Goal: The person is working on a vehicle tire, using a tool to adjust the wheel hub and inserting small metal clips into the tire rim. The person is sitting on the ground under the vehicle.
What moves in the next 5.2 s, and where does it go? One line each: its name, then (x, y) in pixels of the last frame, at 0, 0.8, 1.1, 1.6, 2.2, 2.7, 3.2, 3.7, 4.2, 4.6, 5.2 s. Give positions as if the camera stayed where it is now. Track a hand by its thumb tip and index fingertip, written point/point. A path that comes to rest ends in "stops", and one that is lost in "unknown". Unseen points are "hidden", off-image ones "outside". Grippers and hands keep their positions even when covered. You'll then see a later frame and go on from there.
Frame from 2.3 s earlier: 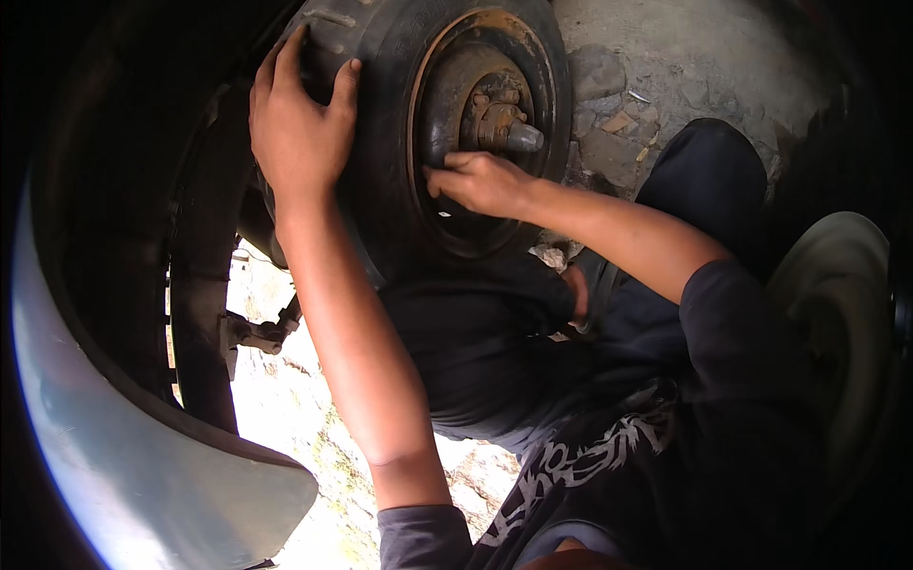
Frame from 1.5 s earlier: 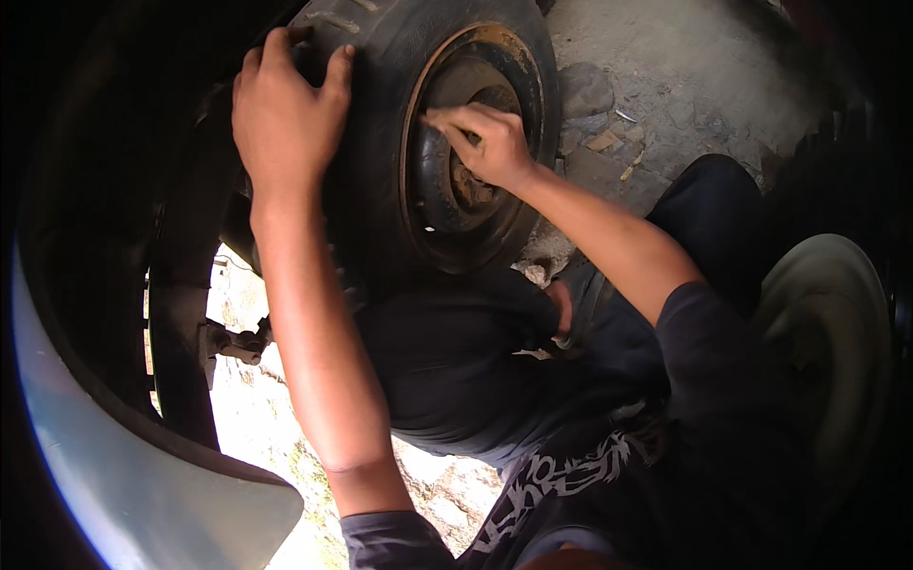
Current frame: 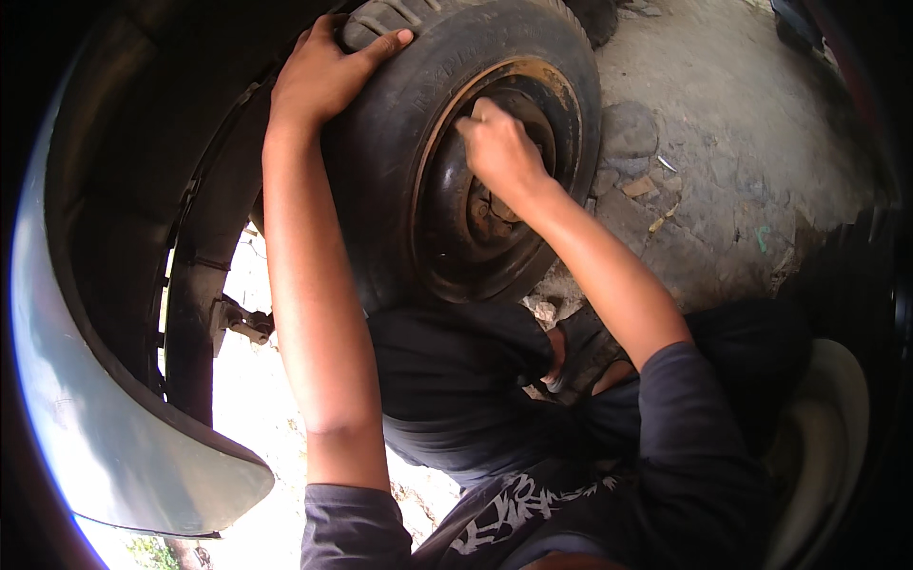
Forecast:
small piece of sandpaper: (459, 124) (443, 151) (451, 140) (442, 160) (443, 164) (447, 166) (450, 225) (492, 259) (502, 267) (505, 270) (457, 277)
left hand: (409, 40)/(337, 18) (399, 43)/(319, 22) (399, 35)/(324, 27) (395, 35)/(319, 28) (396, 30)/(321, 24) (404, 21)/(326, 12) (400, 28)/(334, 19) (401, 18)/(336, 9) (397, 25)/(324, 19) stops
right hand: (474, 131)/(462, 127) (465, 154)/(445, 147) (471, 147)/(454, 136) (457, 167)/(448, 155) (465, 177)/(448, 168) (460, 177)/(452, 158) (460, 232)/(453, 231) (495, 267)/(481, 260) (505, 269)/(505, 263) (505, 272)/(499, 264) (465, 286)/(457, 274)

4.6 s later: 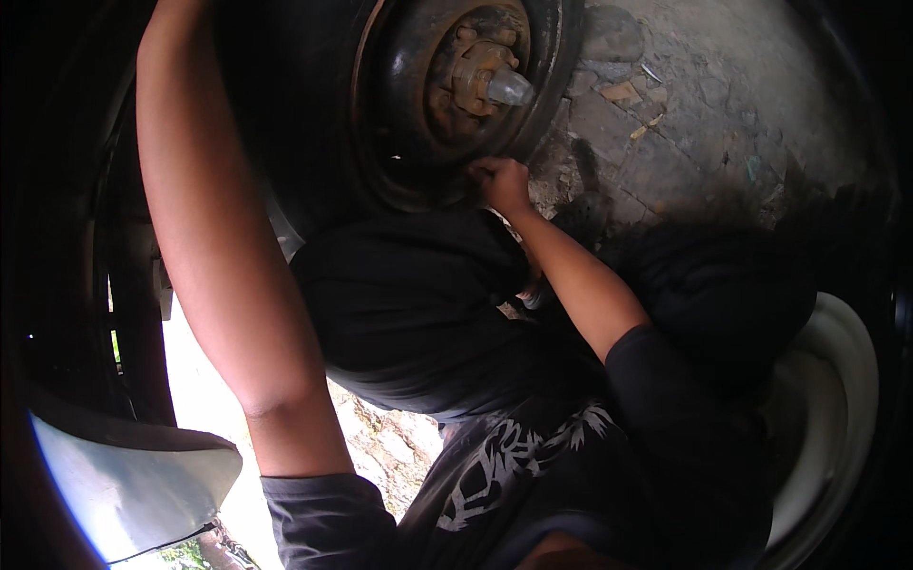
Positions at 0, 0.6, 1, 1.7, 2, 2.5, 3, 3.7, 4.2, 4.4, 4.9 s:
small piece of sandpaper: (472, 171) (418, 180) (414, 183) (386, 180) (436, 180) (401, 181) (447, 172) (503, 116) (503, 116) (489, 133) (492, 125)
right hand: (473, 173)/(466, 165) (427, 190)/(417, 177) (425, 189)/(420, 177) (387, 181)/(387, 174) (430, 182)/(428, 177) (403, 187)/(399, 177) (450, 179)/(443, 175) (501, 131)/(496, 122) (504, 124)/(499, 117) (489, 142)/(485, 134) (494, 129)/(491, 124)

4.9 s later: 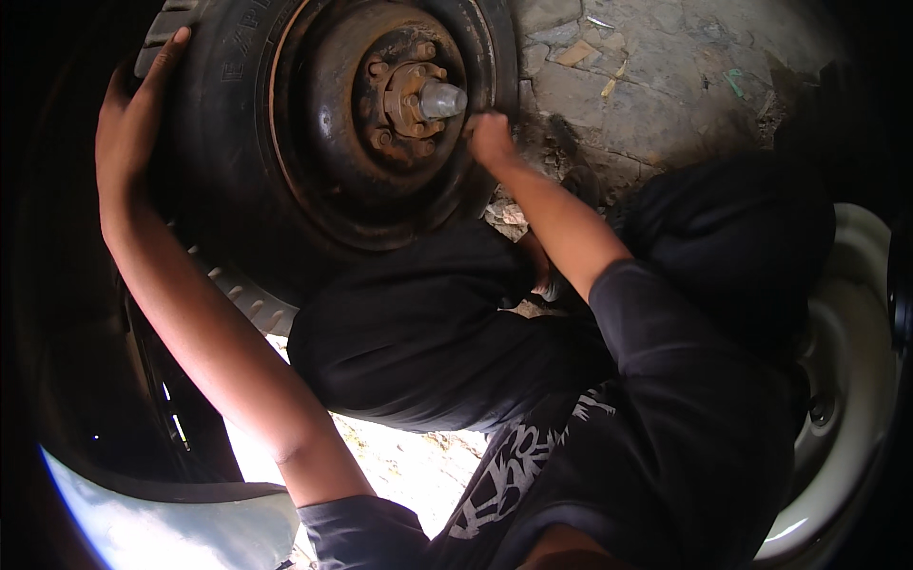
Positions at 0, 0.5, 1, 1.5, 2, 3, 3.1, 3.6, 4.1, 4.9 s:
small piece of sandpaper: (466, 130) (460, 149) (470, 128) (483, 99) (481, 110) (474, 109) (469, 140) (484, 131) (481, 155) (498, 127)
left hand: (183, 33)/(142, 54) (182, 34)/(146, 53) (172, 38)/(138, 51) (187, 24)/(136, 41) (415, 72)/(418, 36) (424, 110)/(435, 78) (423, 103)/(437, 71) (436, 95)/(440, 63) (430, 99)/(434, 69) (417, 103)/(442, 79)
right hand: (470, 133)/(466, 129) (463, 148)/(461, 143) (478, 131)/(470, 127) (487, 101)/(482, 98) (485, 114)/(478, 109) (482, 110)/(476, 107) (470, 143)/(466, 138) (482, 129)/(484, 124) (477, 152)/(476, 146) (490, 127)/(492, 121)

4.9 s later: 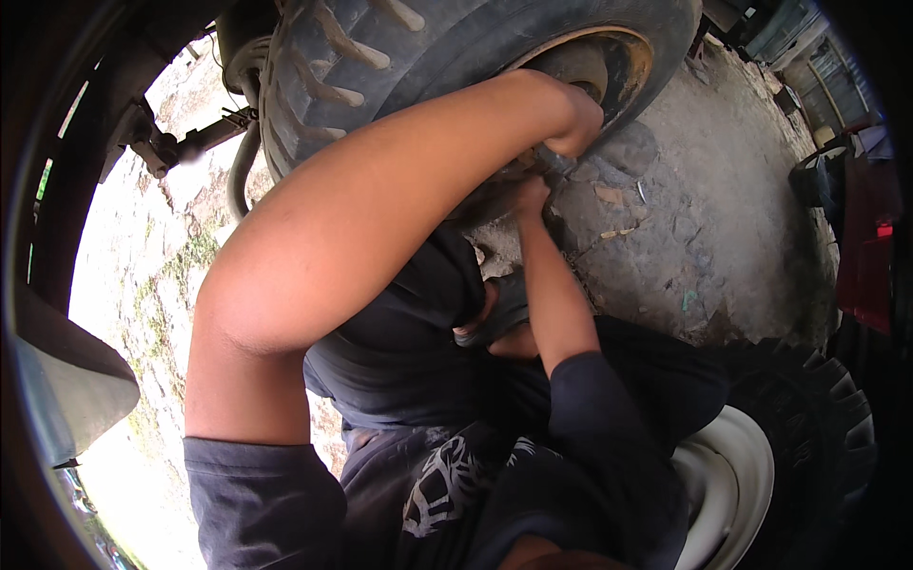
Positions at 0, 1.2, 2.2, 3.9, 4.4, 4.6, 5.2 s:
small piece of sandpaper: (514, 187) (519, 187) hidden (559, 144) (561, 144) (564, 159) (593, 110)
left hand: (551, 139)/(569, 140) (564, 156)/(584, 148) (557, 160)/(577, 161) (557, 154)/(572, 146) (577, 162)/(583, 135) (580, 160)/(586, 133) (567, 163)/(568, 137)
right hand: (509, 181)/(514, 178) (521, 185)/(522, 179) (518, 178)/(523, 171) (549, 157)/(546, 150) (561, 151)/(563, 140) (566, 161)/(572, 158) (598, 125)/(593, 117)

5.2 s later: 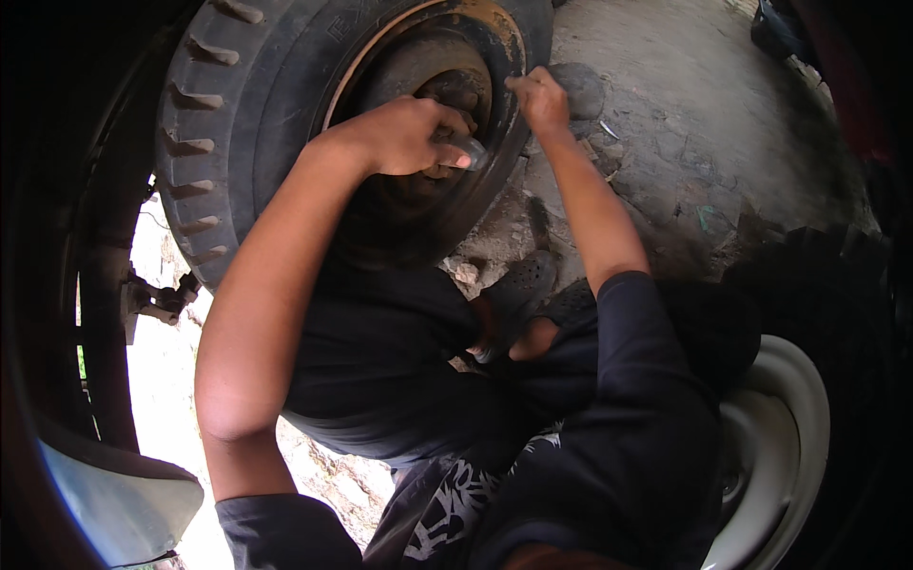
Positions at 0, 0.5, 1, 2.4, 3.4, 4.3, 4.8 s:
small piece of sandpaper: (509, 83) (517, 117) (500, 139) (460, 197) (464, 193) (474, 207) (439, 224)
left hand: (469, 163)/(467, 134) (478, 161)/(480, 134) (471, 136)/(481, 125) (467, 140)/(475, 120) (465, 144)/(459, 126) stops
right hand: (523, 94)/(513, 89) (520, 115)/(512, 111) (504, 146)/(496, 140) (462, 197)/(462, 189) (459, 195)/(463, 191) (468, 211)/(470, 205) (447, 215)/(448, 209)

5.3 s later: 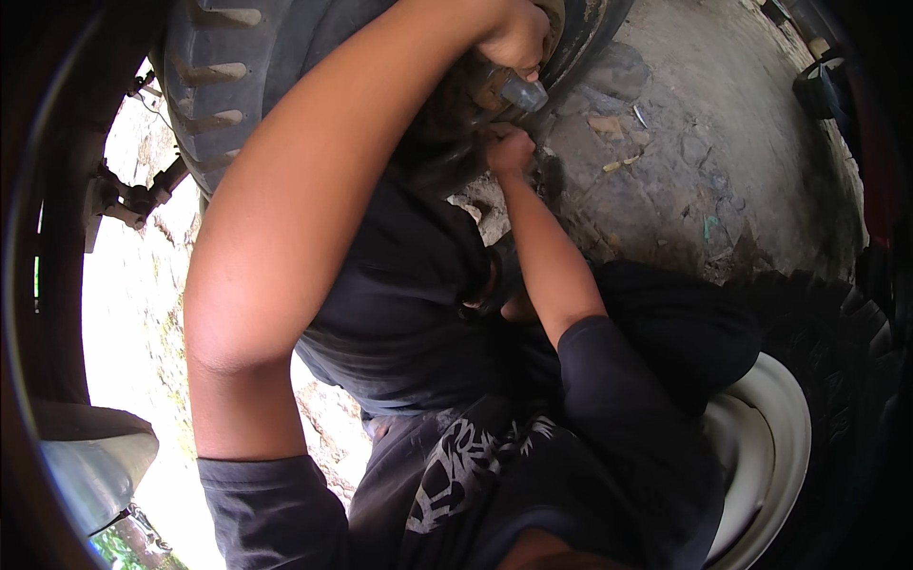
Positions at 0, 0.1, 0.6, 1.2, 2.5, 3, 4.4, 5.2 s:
small piece of sandpaper: (482, 131) (498, 125) (468, 147) (450, 159) (463, 151) (479, 131) (500, 128) (524, 114)
left hand: (523, 77)/(516, 64) (529, 78)/(526, 65) (523, 76)/(532, 61) (528, 82)/(535, 65) (523, 79)/(535, 68) (522, 78)/(534, 63) (526, 70)/(542, 59) (527, 82)/(540, 68)
right hand: (483, 133)/(483, 126) (493, 129)/(492, 121) (467, 142)/(468, 134) (454, 157)/(458, 154) (460, 147)/(466, 145) (485, 129)/(489, 126) (505, 124)/(509, 121) (512, 116)/(516, 112)

